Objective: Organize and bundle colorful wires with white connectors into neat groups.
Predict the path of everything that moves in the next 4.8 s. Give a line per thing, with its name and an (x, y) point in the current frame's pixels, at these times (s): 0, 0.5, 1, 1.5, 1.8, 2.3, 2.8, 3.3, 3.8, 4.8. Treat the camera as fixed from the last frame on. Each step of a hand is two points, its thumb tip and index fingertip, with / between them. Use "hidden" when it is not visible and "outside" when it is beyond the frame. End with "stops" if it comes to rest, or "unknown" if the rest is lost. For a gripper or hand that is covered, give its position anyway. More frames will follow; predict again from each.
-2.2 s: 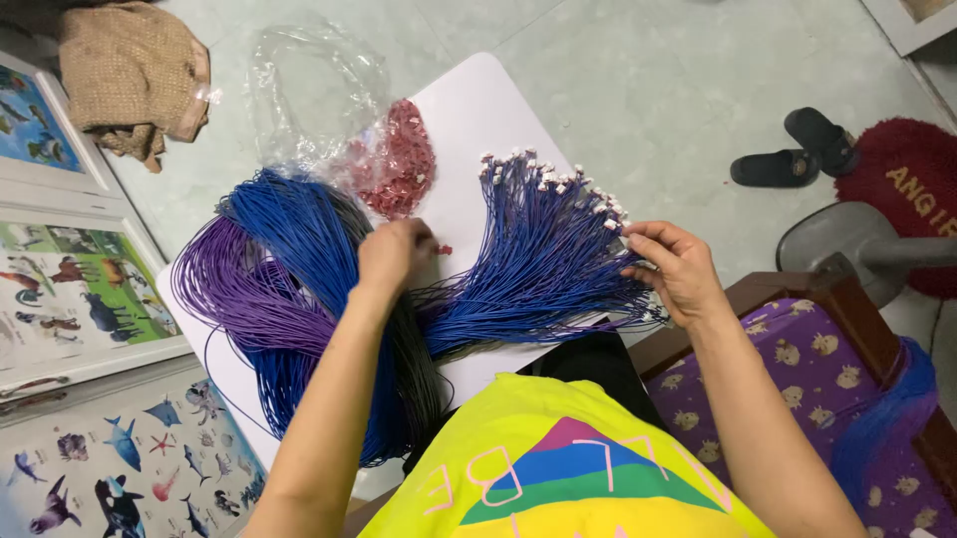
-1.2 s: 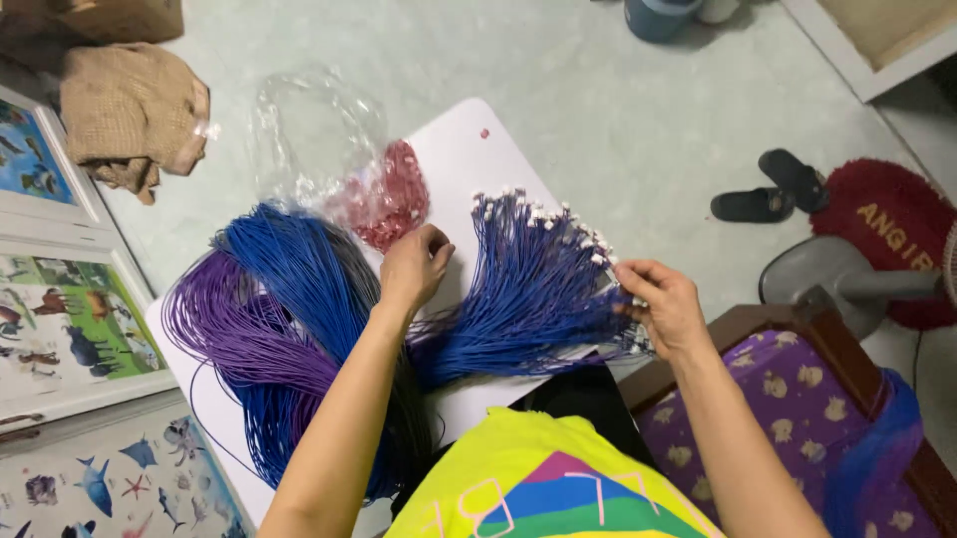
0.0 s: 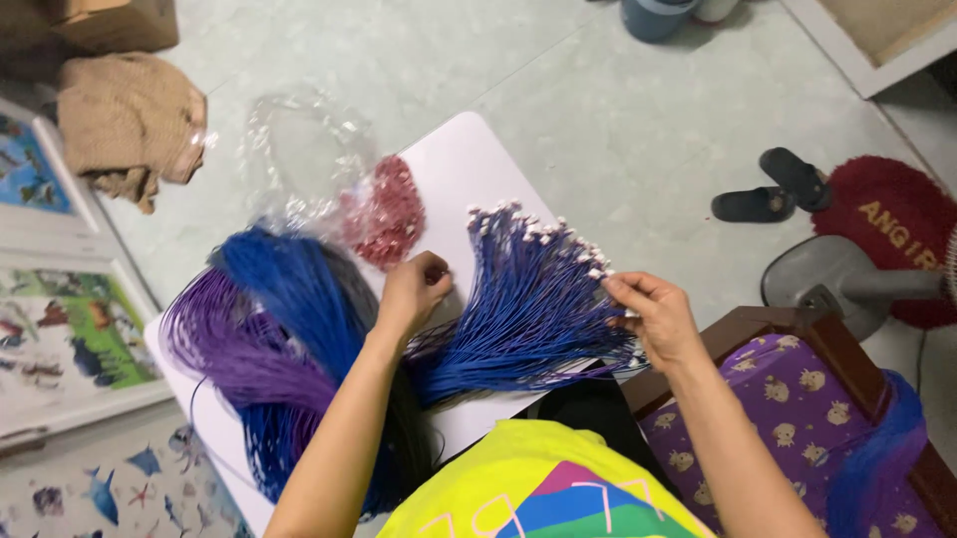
bundle of blue, purple and grey wires with white connectors: (511, 326) (512, 325) (515, 322) (519, 335) (513, 337) (509, 338) (531, 336) (538, 339) (536, 337) (515, 322)
left hand: (449, 276)/(442, 268) (452, 287)/(448, 278) (462, 277)/(465, 276) (515, 302)/(520, 290) (496, 304)/(496, 296) (482, 296)/(487, 291) (535, 295)/(537, 285) (547, 300)/(548, 286) (553, 297)/(557, 285) (455, 265)/(453, 258)
right hand: (612, 284)/(607, 283) (600, 286)/(594, 285) (572, 288)/(568, 285) (524, 294)/(523, 297) (503, 295)/(503, 299) (496, 296)/(497, 297) (555, 286)/(554, 273) (570, 289)/(559, 300) (575, 286)/(566, 294) (608, 289)/(590, 276)

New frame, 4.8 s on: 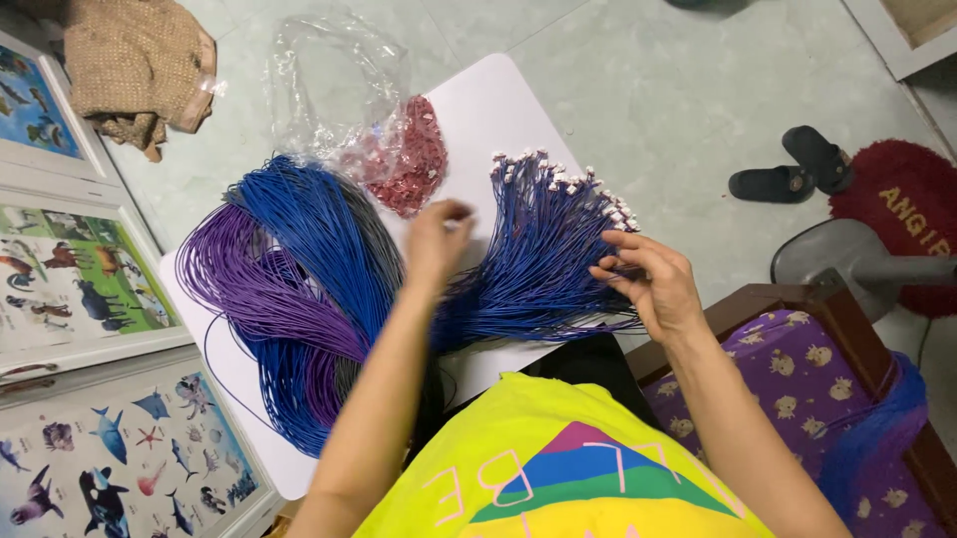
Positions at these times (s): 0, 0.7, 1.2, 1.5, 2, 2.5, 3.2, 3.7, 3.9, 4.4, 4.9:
left hand: (473, 220)/(470, 213) (512, 232)/(517, 225) (505, 233)/(499, 231) (523, 232)/(528, 218) (597, 260)/(603, 246) (604, 261)/(608, 241) (596, 250)/(604, 235) (443, 245)/(437, 242) (445, 244)/(435, 239) (452, 241)/(446, 231) (573, 254)/(574, 244)
right hand: (628, 248)/(609, 235) (633, 239)/(619, 234) (628, 243)/(618, 235) (614, 246)/(600, 238) (612, 261)/(610, 250) (616, 252)/(608, 253) (616, 248)/(604, 248) (628, 240)/(620, 236) (625, 240)/(618, 237) (610, 250)/(600, 242) (596, 255)/(595, 239)

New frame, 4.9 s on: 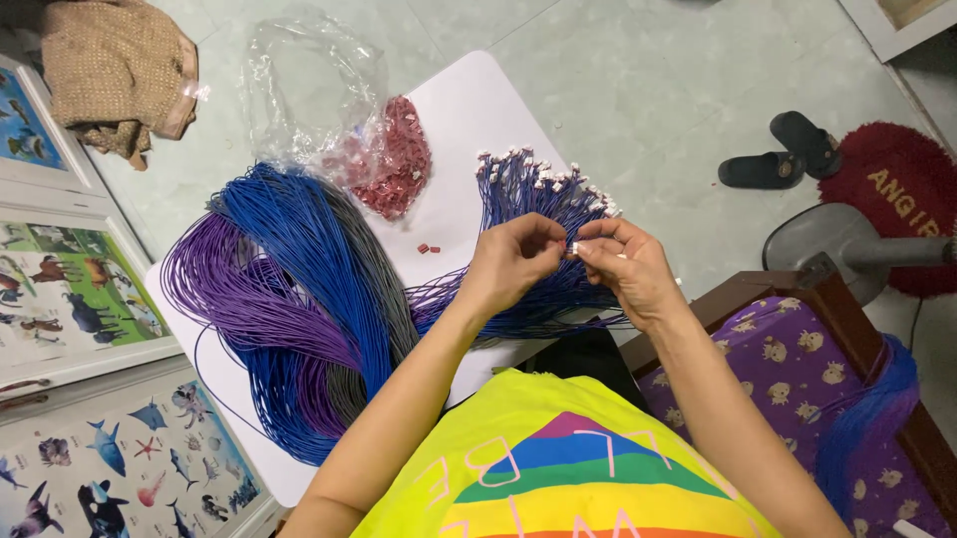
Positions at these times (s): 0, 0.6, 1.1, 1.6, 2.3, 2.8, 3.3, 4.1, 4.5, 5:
left hand: (560, 249)/(561, 239) (568, 258)/(572, 243) (543, 225)/(533, 187) (432, 245)/(423, 243) (597, 261)/(599, 249) (599, 259)/(600, 247) (594, 260)/(599, 241) (599, 246)/(592, 200) (585, 230)/(569, 206) (555, 209)/(544, 204)
right hand: (583, 249)/(582, 233) (584, 249)/(576, 255) (603, 237)/(599, 221) (632, 257)/(634, 249) (618, 256)/(615, 242) (613, 257)/(603, 257) (610, 255)/(597, 257) (622, 247)/(616, 236) (595, 247)/(601, 233) (599, 255)/(608, 247)

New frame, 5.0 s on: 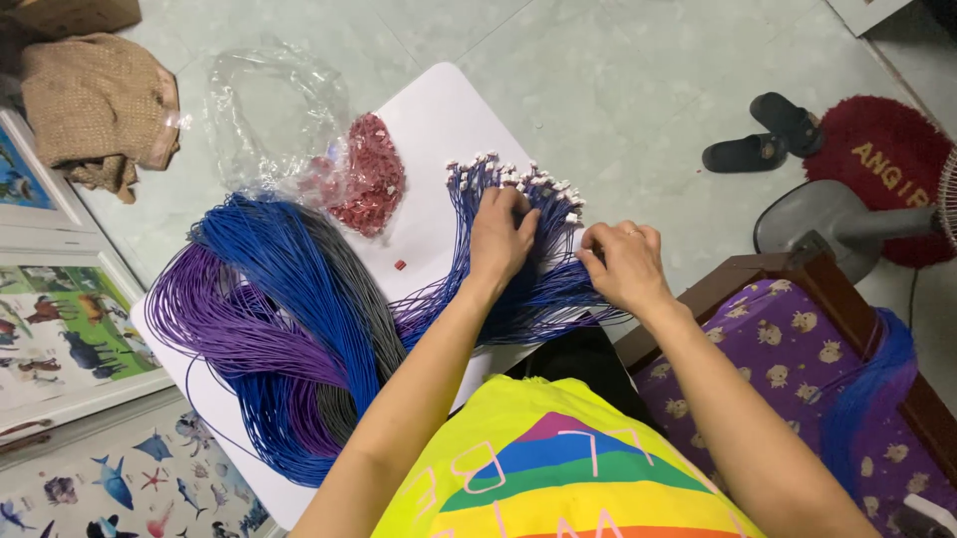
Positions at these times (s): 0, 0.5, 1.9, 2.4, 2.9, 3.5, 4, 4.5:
bundle of blue, purple and grey wires with white connectors: (505, 285) (498, 282) (499, 281) (499, 282) (499, 283) (497, 282) (498, 283) (484, 286)
left hand: (531, 211)/(520, 207) (399, 266)/(390, 260) (394, 253)/(401, 244) (402, 260)/(397, 251) (405, 257)/(398, 251) (406, 249)/(408, 247) (440, 243)/(442, 225) (548, 242)/(553, 212)
right hand: (579, 254)/(587, 245) (577, 234)/(573, 237) (589, 234)/(582, 230) (574, 229)/(575, 235) (575, 239)/(574, 238) (573, 239)/(574, 236) (573, 238)/(572, 234) (568, 250)/(559, 248)

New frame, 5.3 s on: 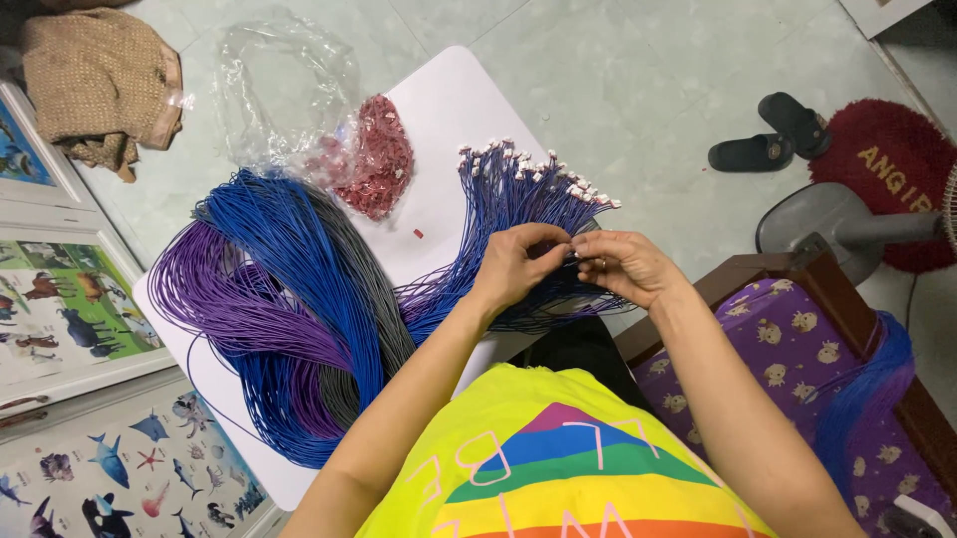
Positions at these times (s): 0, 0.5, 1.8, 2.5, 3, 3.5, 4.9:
left hand: (563, 247)/(563, 238) (569, 253)/(570, 240) (570, 254)/(574, 239) (587, 237)/(570, 212) (564, 208)/(550, 197) (419, 235)/(411, 232) (557, 250)/(557, 240)
right hand: (584, 247)/(577, 243) (585, 250)/(589, 226) (584, 248)/(577, 252) (634, 217)/(636, 204) (605, 234)/(611, 215) (598, 221)/(606, 218) (574, 246)/(568, 240)

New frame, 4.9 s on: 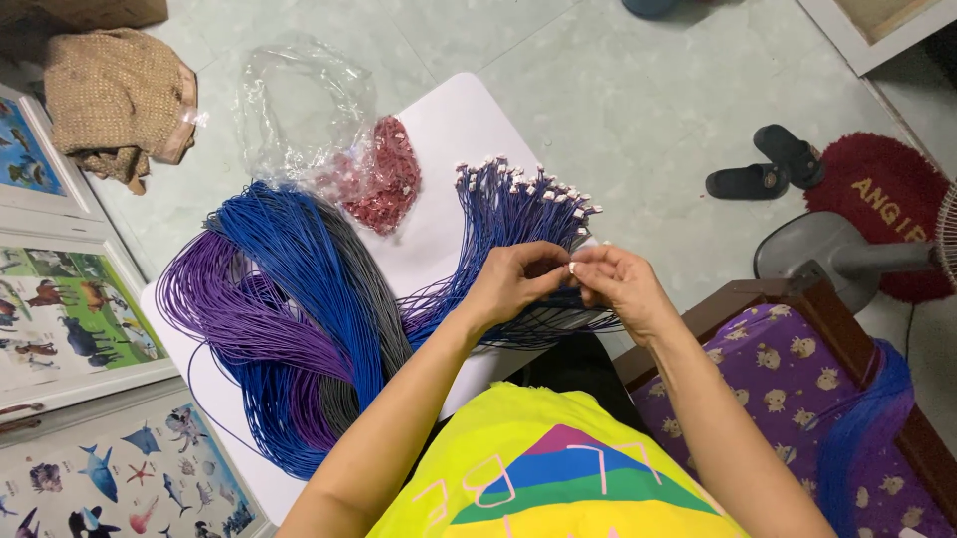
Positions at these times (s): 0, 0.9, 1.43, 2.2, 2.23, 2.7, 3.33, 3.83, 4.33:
clear plastic bag of red clips: (344, 152) (344, 152) (344, 152) (344, 152) (344, 152) (360, 224) (373, 243) (361, 242) (361, 256)
bundle of blue, purple and grey wires with white connectors: (496, 287) (499, 290) (499, 292) (480, 297) (479, 299) (484, 295) (495, 290) (524, 283) (524, 283)
left hand: (564, 272)/(565, 262) (575, 249)/(552, 192) (565, 242)/(539, 193) (263, 141)/(260, 125) (258, 137)/(254, 119) (416, 258)/(420, 253) (416, 250)/(410, 247) (412, 250)/(410, 213) (402, 237)/(421, 224)
right hand: (580, 268)/(575, 262) (598, 253)/(609, 235) (597, 263)/(614, 252) (605, 272)/(615, 258) (605, 272)/(614, 258) (607, 271)/(615, 260) (580, 262)/(592, 231) (440, 273)/(425, 251) (431, 249)/(443, 243)

